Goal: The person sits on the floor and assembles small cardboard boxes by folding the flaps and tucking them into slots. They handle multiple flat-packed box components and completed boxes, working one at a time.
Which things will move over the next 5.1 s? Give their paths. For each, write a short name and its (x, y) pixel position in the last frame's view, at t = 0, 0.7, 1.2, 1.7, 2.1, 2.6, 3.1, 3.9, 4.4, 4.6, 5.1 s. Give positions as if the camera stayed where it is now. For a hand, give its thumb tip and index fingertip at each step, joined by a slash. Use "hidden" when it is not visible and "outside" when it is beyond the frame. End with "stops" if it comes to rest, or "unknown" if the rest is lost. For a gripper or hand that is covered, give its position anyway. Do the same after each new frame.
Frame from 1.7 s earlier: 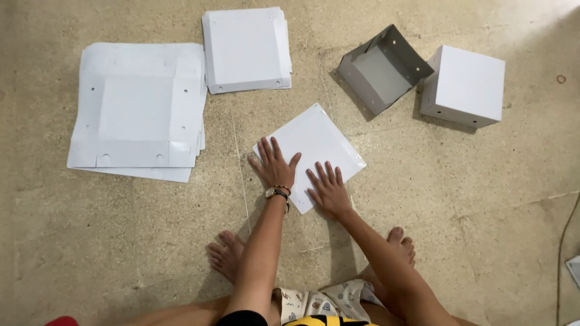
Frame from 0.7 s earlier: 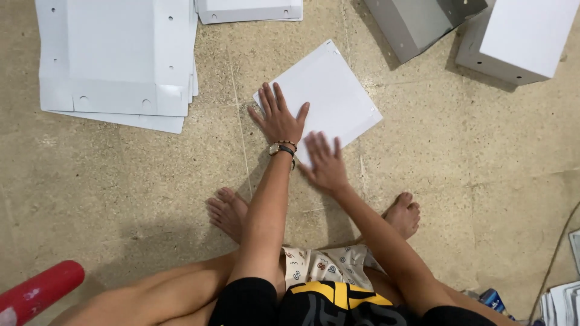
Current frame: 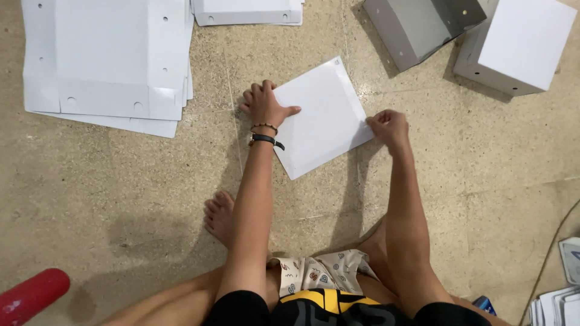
white and grey cardboard box lid: (316, 117) (318, 63) (322, 79) (320, 84) (319, 84) (315, 85) (316, 85) (320, 87) (318, 84) (318, 85) (293, 117)
left hand: (300, 112)/(273, 91) (305, 101)/(300, 92) (289, 121)/(280, 118) (294, 123)/(294, 121) (307, 136)/(302, 119) (307, 138)/(303, 120) (306, 140)/(302, 120) (305, 140)/(305, 122) (329, 141)/(328, 121) (296, 128)/(282, 109) (282, 116)/(267, 84)
right hand: (364, 120)/(376, 120) (359, 107)/(366, 100) (350, 128)/(360, 123) (332, 137)/(338, 122) (329, 136)/(329, 121) (304, 144)/(304, 124) (327, 141)/(341, 120) (311, 143)/(323, 120) (337, 142)/(352, 122) (337, 143)/(349, 124) (309, 146)/(301, 132)

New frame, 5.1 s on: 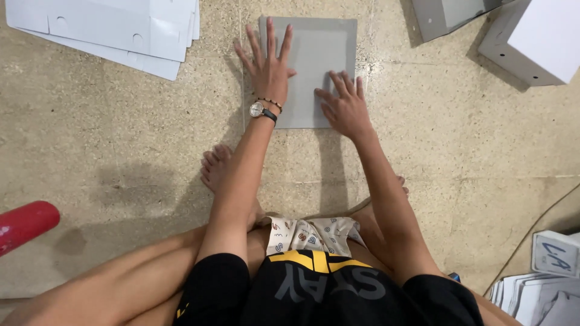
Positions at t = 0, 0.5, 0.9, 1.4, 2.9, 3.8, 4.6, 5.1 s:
white and grey cardboard box lid: (308, 72) (338, 54) (339, 47) stops
left hand: (296, 69)/(286, 27) (305, 107)/(309, 75) (305, 84)/(294, 82) (319, 99)/(317, 89) (314, 107)/(316, 78) (317, 98)/(311, 71) (339, 109)/(352, 88) (308, 93)/(308, 69)
right hand: (322, 105)/(316, 89) (333, 122)/(344, 94) (361, 100)/(364, 99) (352, 101)/(347, 93) (307, 104)/(319, 78) (362, 109)/(375, 90) (347, 109)/(359, 87) (315, 96)/(329, 74)

